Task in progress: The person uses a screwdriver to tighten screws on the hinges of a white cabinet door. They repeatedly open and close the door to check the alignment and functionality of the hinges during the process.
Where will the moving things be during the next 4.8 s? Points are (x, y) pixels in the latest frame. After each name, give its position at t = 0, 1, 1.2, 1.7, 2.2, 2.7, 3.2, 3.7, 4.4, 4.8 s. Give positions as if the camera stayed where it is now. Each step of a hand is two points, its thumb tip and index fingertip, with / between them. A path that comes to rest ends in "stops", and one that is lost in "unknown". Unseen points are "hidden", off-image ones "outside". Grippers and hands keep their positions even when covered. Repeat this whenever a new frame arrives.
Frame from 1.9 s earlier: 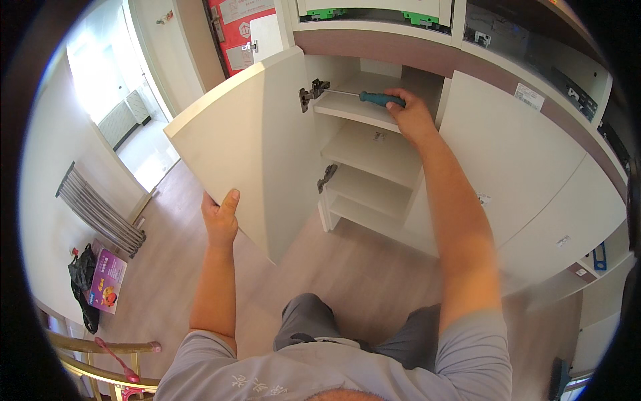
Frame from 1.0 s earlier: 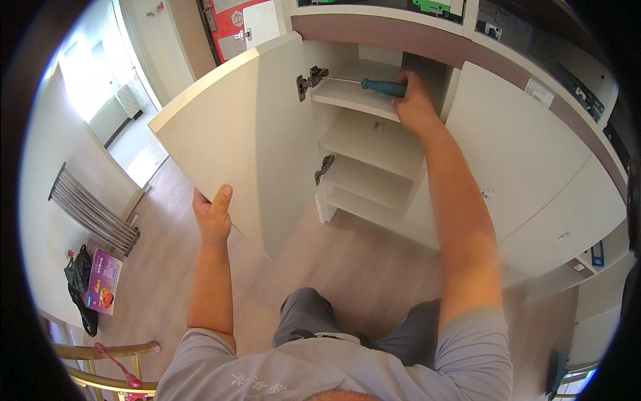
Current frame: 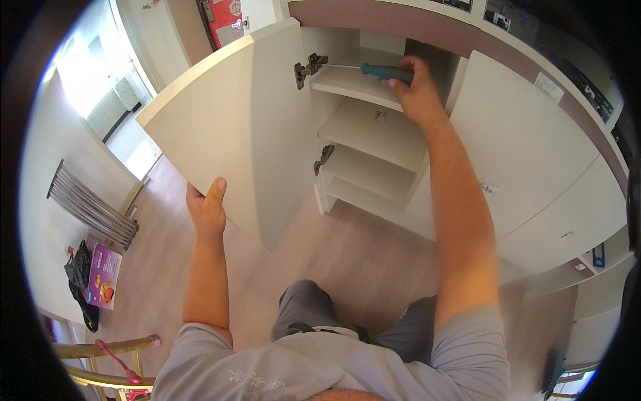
teal-handled screwdriver: (375, 70) (373, 78) (363, 156) (366, 175) (364, 170) (363, 170) (365, 169) (365, 164) (363, 170) (386, 259)
white cabinet door: (236, 128) (247, 133) (243, 133) (232, 128) (234, 128) (234, 128) (232, 128) (234, 126) (237, 128) (281, 140)
left hand: (220, 178)/(211, 162) (224, 175)/(215, 160) (222, 177)/(212, 163) (215, 177)/(205, 162) (215, 180)/(204, 162) (214, 179)/(204, 162) (215, 180)/(204, 163) (216, 178)/(206, 162) (218, 180)/(207, 164) (309, 206)/(280, 170)
right hand: (393, 79)/(404, 64) (389, 85)/(399, 82) (384, 165)/(385, 152) (378, 180)/(381, 173) (376, 175)/(379, 169) (374, 175)/(377, 169) (375, 174)/(378, 171) (382, 160)/(378, 170) (379, 167)/(374, 179) (387, 249)/(400, 241)

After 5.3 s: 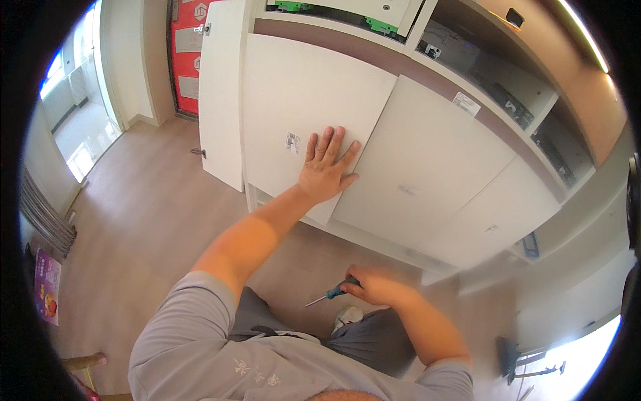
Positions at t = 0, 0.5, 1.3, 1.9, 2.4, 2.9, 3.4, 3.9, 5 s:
teal-handled screwdriver: (335, 292) (335, 289) (363, 291) (370, 286) (362, 285) (348, 287) (338, 303) (338, 289) (316, 88)
white cabinet door: (306, 125) (310, 123) (303, 127) (303, 127) (303, 127) (303, 127) (303, 127) (312, 129) (212, 130)
left hand: (354, 177)/(357, 145) (346, 177)/(356, 147) (210, 357)/(184, 331) (222, 357)/(187, 333) (215, 351)/(185, 333) (207, 348)/(191, 343) (207, 273)/(203, 277) (375, 98)/(380, 63) (162, 100)/(150, 92)
right hand: (343, 288)/(351, 281) (343, 283)/(351, 277) (368, 280)/(377, 277) (372, 276)/(381, 273) (364, 276)/(376, 274) (356, 285)/(365, 276) (345, 300)/(348, 287) (343, 281)/(345, 270) (330, 98)/(337, 87)

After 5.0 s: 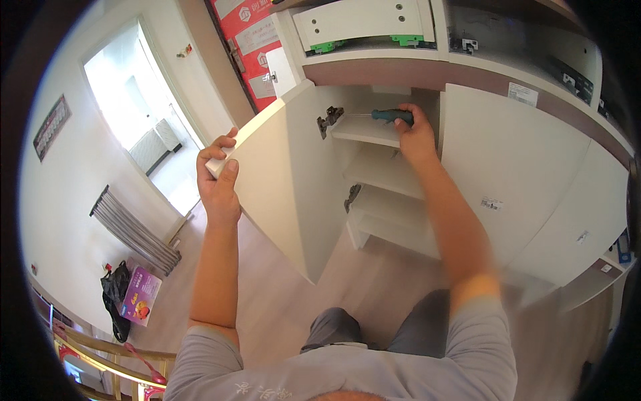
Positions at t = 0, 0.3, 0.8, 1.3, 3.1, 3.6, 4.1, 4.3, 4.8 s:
teal-handled screwdriver: (382, 114) (379, 116) (378, 115) (378, 115) (390, 206) (388, 201) (387, 204) (386, 204) (402, 271)
white cabinet door: (285, 175) (284, 174) (284, 176) (283, 175) (283, 173) (282, 174) (284, 173) (286, 173) (313, 183)
left hand: (234, 159)/(223, 154) (234, 162)/(222, 157) (235, 162)/(224, 156) (235, 163)/(223, 157) (228, 163)/(215, 154) (227, 163)/(214, 156) (231, 163)/(218, 156) (231, 162)/(218, 155) (300, 167)/(273, 129)
right hand: (397, 121)/(401, 109) (394, 121)/(399, 110) (394, 123)/(397, 111) (394, 117)/(397, 112) (400, 207)/(401, 204) (398, 208)/(399, 199) (400, 199)/(400, 207) (400, 198)/(399, 209) (399, 260)/(409, 254)

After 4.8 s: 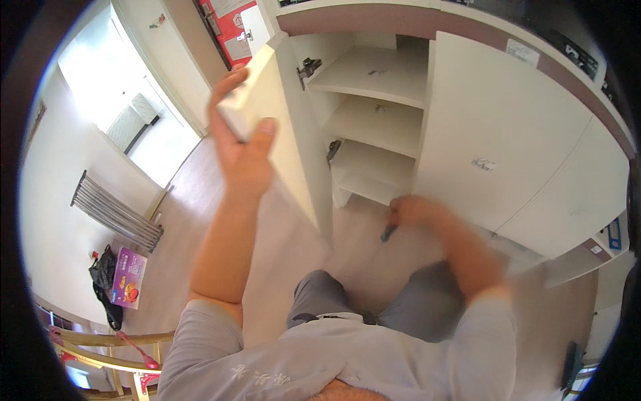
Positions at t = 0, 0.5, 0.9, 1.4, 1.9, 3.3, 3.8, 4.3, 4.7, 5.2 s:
teal-handled screwdriver: (388, 233) (417, 256) (423, 259) (443, 267) (488, 268) (449, 284) (414, 296) (420, 280) (411, 238) (361, 60)
white cabinet door: (288, 135) (359, 114) (362, 98) (368, 110) (368, 110) (368, 110) (368, 110) (357, 109) (289, 130) (259, 128)
left hand: (271, 114)/(241, 75) (438, 85)/(416, 28) (443, 93)/(433, 45) (321, 246)/(317, 233) (273, 321)/(260, 319) (266, 319)/(251, 322) (322, 190)/(315, 175) (422, 67)/(411, 22) (298, 103)/(272, 83) (203, 111)/(193, 108)
right hand: (384, 220)/(394, 214) (417, 246)/(427, 239) (424, 251)/(433, 244) (438, 253)/(449, 250) (489, 261)/(499, 261) (460, 283)/(469, 277) (424, 296)/(436, 283) (428, 277)/(437, 264) (425, 238)/(431, 223) (378, 64)/(384, 53)

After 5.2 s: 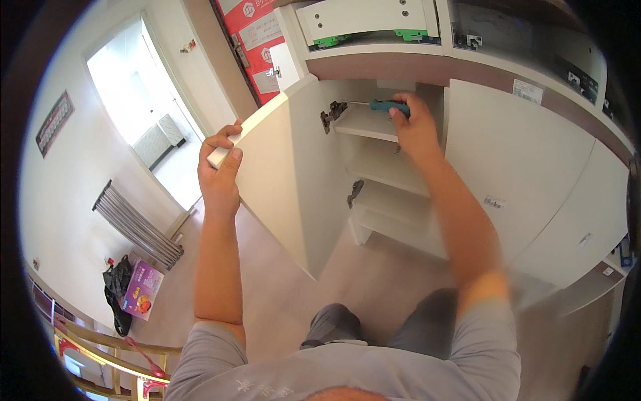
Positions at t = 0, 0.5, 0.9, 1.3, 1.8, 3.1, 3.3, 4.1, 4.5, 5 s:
left hand: (236, 151)/(227, 148) (232, 153)/(222, 149) (233, 153)/(223, 149) (233, 154)/(223, 150) (235, 153)/(224, 149) (229, 154)/(217, 151) (228, 153)/(217, 151) (220, 147)/(211, 146) stops
right hand: (396, 108)/(401, 97) (399, 103)/(401, 100) (401, 102)/(402, 100) (400, 102)/(402, 100) (404, 101)/(405, 102) (401, 117)/(399, 106) (401, 118)/(398, 108) (404, 117)/(399, 107) (401, 116)/(396, 108) (402, 117)/(394, 109)

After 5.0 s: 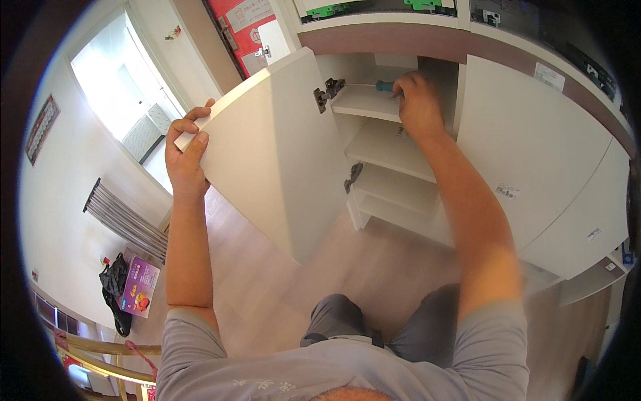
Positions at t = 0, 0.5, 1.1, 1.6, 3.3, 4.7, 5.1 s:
teal-handled screwdriver: (383, 85) (385, 85) (385, 89) (385, 90) (407, 185) (391, 183) (391, 185)
white cabinet door: (272, 150) (274, 148) (274, 150) (275, 151) (295, 146) (261, 166) (261, 159)
left hand: (204, 134)/(196, 134) (203, 135)/(192, 135) (205, 136)/(193, 137) (206, 134)/(197, 134) (299, 218)/(294, 213) (276, 217)/(270, 210) (274, 219)/(269, 212)
right hand: (407, 97)/(397, 88) (406, 96)/(399, 87) (396, 87)/(402, 88) (394, 83)/(400, 94) (420, 191)/(419, 184) (399, 182)/(401, 185) (398, 183)/(399, 188)

